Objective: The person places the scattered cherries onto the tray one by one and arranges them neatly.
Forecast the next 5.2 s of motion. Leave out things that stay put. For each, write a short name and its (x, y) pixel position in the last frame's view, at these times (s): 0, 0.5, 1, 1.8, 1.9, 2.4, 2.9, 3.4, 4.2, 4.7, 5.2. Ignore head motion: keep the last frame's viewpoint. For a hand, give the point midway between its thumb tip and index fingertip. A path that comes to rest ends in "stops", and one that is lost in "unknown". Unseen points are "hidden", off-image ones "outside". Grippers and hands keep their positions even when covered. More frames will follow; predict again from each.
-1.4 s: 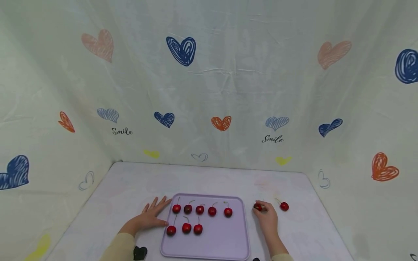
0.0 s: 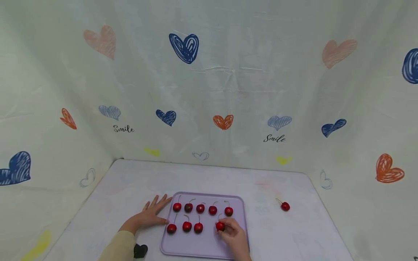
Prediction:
red cherry with stem: (220, 226) (212, 230) stops
right hand: (217, 230) (208, 233) stops

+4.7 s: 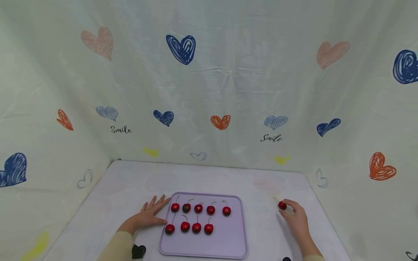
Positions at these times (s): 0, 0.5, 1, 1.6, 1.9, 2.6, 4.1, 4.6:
red cherry with stem: (282, 205) (283, 206) (284, 208) (265, 210) (256, 213) (235, 224) (226, 229) (226, 230)
right hand: (282, 208) (278, 208) (280, 211) (263, 213) (252, 216) (232, 229) (223, 234) (223, 233)

